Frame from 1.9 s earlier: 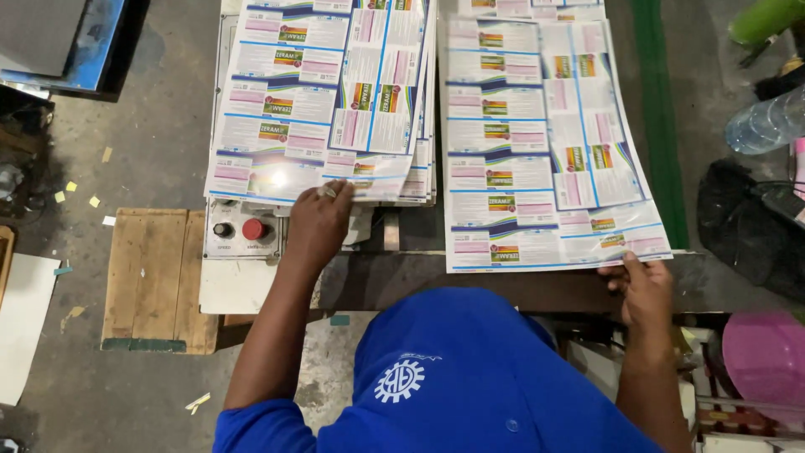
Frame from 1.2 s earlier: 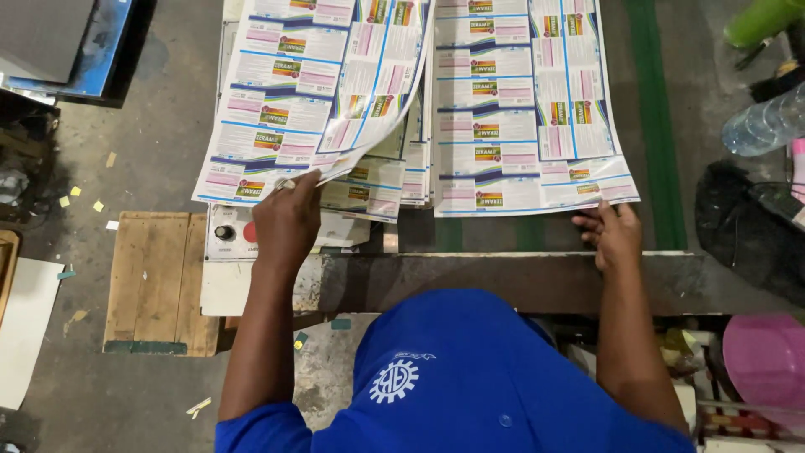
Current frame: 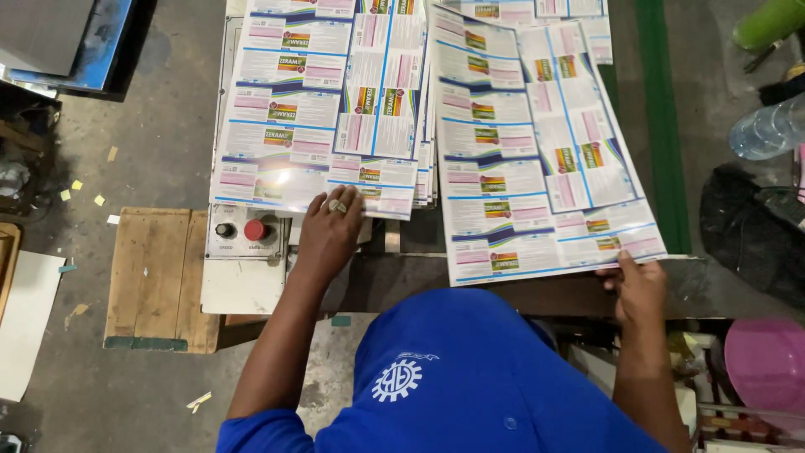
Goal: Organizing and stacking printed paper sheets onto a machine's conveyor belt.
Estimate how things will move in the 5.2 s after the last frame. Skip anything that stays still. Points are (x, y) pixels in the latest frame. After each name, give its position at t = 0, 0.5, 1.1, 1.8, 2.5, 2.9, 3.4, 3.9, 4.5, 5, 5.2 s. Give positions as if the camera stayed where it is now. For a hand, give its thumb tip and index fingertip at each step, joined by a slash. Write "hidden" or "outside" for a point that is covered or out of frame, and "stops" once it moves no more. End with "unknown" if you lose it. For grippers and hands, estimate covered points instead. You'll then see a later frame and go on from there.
printed label sheet: (535, 148) (545, 140) (569, 36) (569, 36) hidden hidden hidden hidden hidden hidden hidden
printed label sheet: (324, 94) (342, 104) (356, 102) (503, 139) (543, 136) (549, 66) (549, 66) (549, 66) hidden hidden hidden
printed label sheet: hidden hidden hidden (318, 82) (333, 78) (334, 75) (405, 126) (535, 139) (539, 116) (531, 65) (543, 27)
printed label sheet: hidden hidden hidden hidden hidden (388, 169) (388, 169) (388, 169) (332, 91) (328, 83) (324, 75)
left hand: (363, 219)/(357, 194) (369, 206)/(371, 195) (400, 225)/(401, 213) (383, 207)/(371, 170) (351, 175)/(351, 174) (339, 180)/(342, 176) (471, 251)/(472, 229) (371, 210)/(367, 179) (364, 201)/(364, 194) (345, 189)/(346, 179) (329, 186)/(331, 175)
right hand: (622, 251)/(618, 247) (609, 250)/(604, 244) (551, 222)/(550, 209) (608, 238)/(605, 233) (610, 241)/(608, 233) (596, 214)/(604, 203) (500, 226)/(488, 220) (618, 242)/(614, 235) (603, 216)/(600, 209) (594, 157)/(587, 154) (587, 167)/(586, 158)

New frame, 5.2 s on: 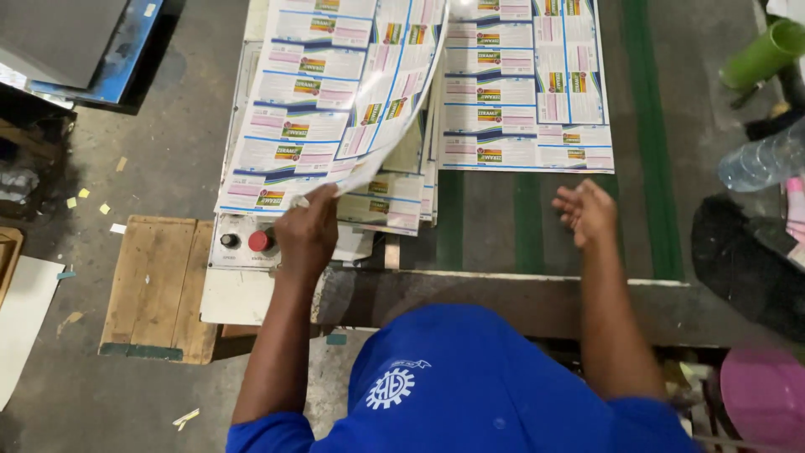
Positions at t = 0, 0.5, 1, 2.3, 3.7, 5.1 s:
printed label sheet: (330, 94) (409, 114) (529, 141) (523, 52) hidden hidden
printed label sheet: (387, 195) (387, 195) (387, 195) (339, 104) (527, 104) (540, 13)
printed label sheet: hidden hidden hidden (398, 175) (349, 123) (546, 137)
left hand: (331, 198)/(333, 188) (471, 248)/(469, 226) (376, 230)/(372, 202) (330, 193)/(330, 192) (372, 236)/(368, 223) (373, 234)/(371, 209)
right hand: (582, 187)/(581, 178) (495, 223)/(483, 221) (600, 246)/(593, 241) (528, 222)/(522, 209) (588, 191)/(586, 184) (608, 237)/(607, 231)

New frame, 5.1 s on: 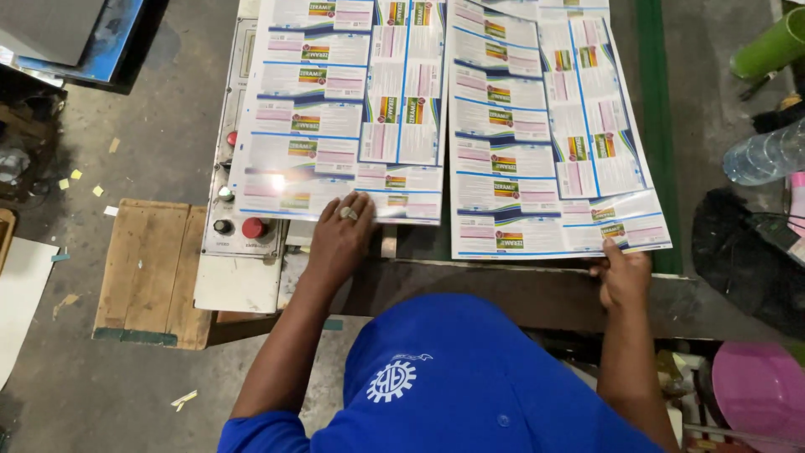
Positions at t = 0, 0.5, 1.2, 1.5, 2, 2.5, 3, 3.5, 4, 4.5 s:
printed label sheet: (551, 136) (532, 95) (569, 41) (569, 41) (569, 41) hidden hidden hidden hidden hidden
printed label sheet: (346, 103) (345, 103) (410, 123) (470, 127) (546, 144) (535, 103) (526, 33) outside outside hidden
printed label sheet: hidden hidden (283, 105) (283, 105) (283, 105) (340, 98) (316, 90) (391, 111) (535, 119) (536, 108)
printed label sheet: hidden hidden hidden hidden hidden hidden hidden (270, 99) (270, 99) (342, 91)
left hand: (371, 226)/(370, 201) (364, 216)/(366, 206) (460, 248)/(464, 229) (415, 216)/(419, 198) (365, 206)/(362, 180) (357, 197)/(355, 202) (356, 200)/(357, 195) (467, 235)/(470, 215) (393, 220)/(387, 181) (362, 197)/(366, 196)
right hand: (607, 239)/(607, 234) (578, 188)/(575, 183) (480, 244)/(468, 239) (552, 223)/(549, 216) (607, 246)/(605, 241) (583, 191)/(579, 187) (576, 139)/(569, 137) (482, 225)/(473, 215) (597, 228)/(599, 221) (584, 201)/(585, 194)

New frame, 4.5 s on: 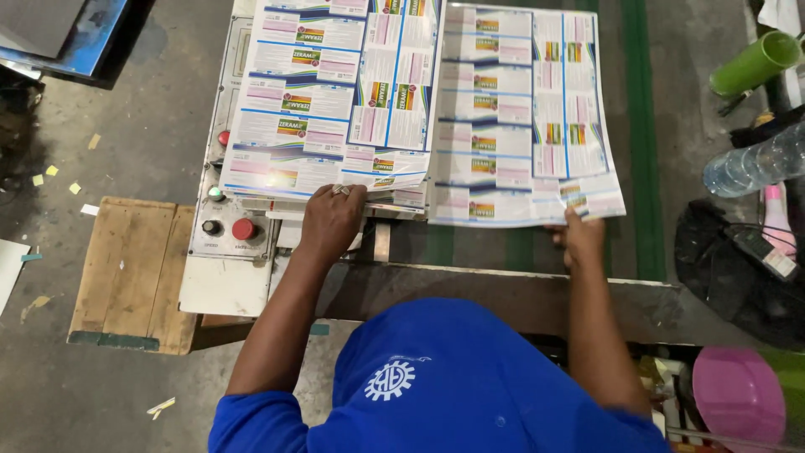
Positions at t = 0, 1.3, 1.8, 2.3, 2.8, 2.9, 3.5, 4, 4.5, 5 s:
printed label sheet: (526, 116) (550, 1) (550, 1) hidden hidden hidden hidden hidden hidden hidden
printed label sheet: (340, 91) (425, 98) (538, 126) (531, 64) outside outside hidden hidden hidden hidden
printed label sheet: hidden (283, 84) (283, 84) (347, 92) (364, 62) (388, 69) (526, 90) (545, 92) (578, 5) (578, 5)
printed label sheet: hidden hidden hidden hidden hidden (256, 91) (256, 91) (350, 82) (359, 75) (425, 114)
left hand: (355, 198)/(359, 197) (451, 240)/(461, 223) (362, 212)/(361, 181) (358, 211)/(361, 207) (377, 196)/(385, 186) (419, 207)/(429, 190) (397, 217)/(385, 181) (371, 205)/(365, 203) (348, 189)/(353, 180) (471, 247)/(476, 223)
right hand: (567, 208)/(568, 200) (474, 213)/(463, 208) (582, 229)/(580, 224) (564, 154)/(562, 149) (513, 191)/(510, 178) (492, 205)/(487, 190) (574, 212)/(572, 205) (565, 201)/(563, 195) (551, 178)/(556, 168) (492, 220)/(486, 212)

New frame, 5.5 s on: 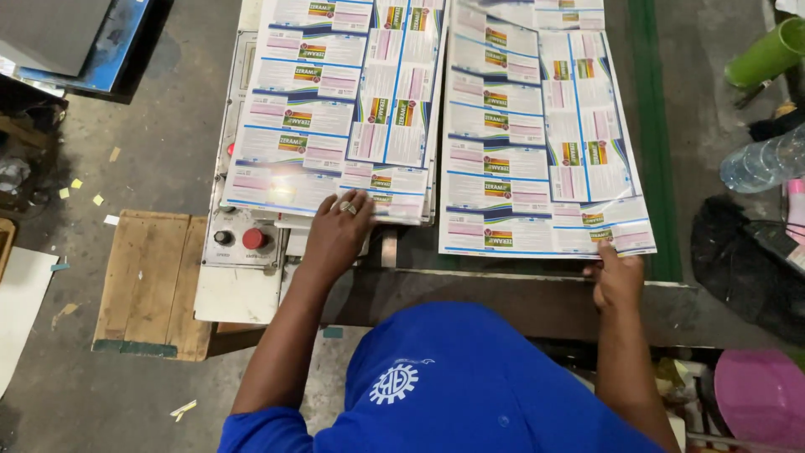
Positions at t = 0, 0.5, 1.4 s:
printed label sheet: (541, 141) (533, 91) (593, 79)
printed label sheet: (340, 107) (339, 107) (471, 141)
left hand: (371, 220)/(369, 200) (362, 226)/(365, 220) (449, 248)/(452, 227)
right hand: (602, 239)/(603, 233) (584, 175)/(583, 170) (559, 235)/(558, 226)

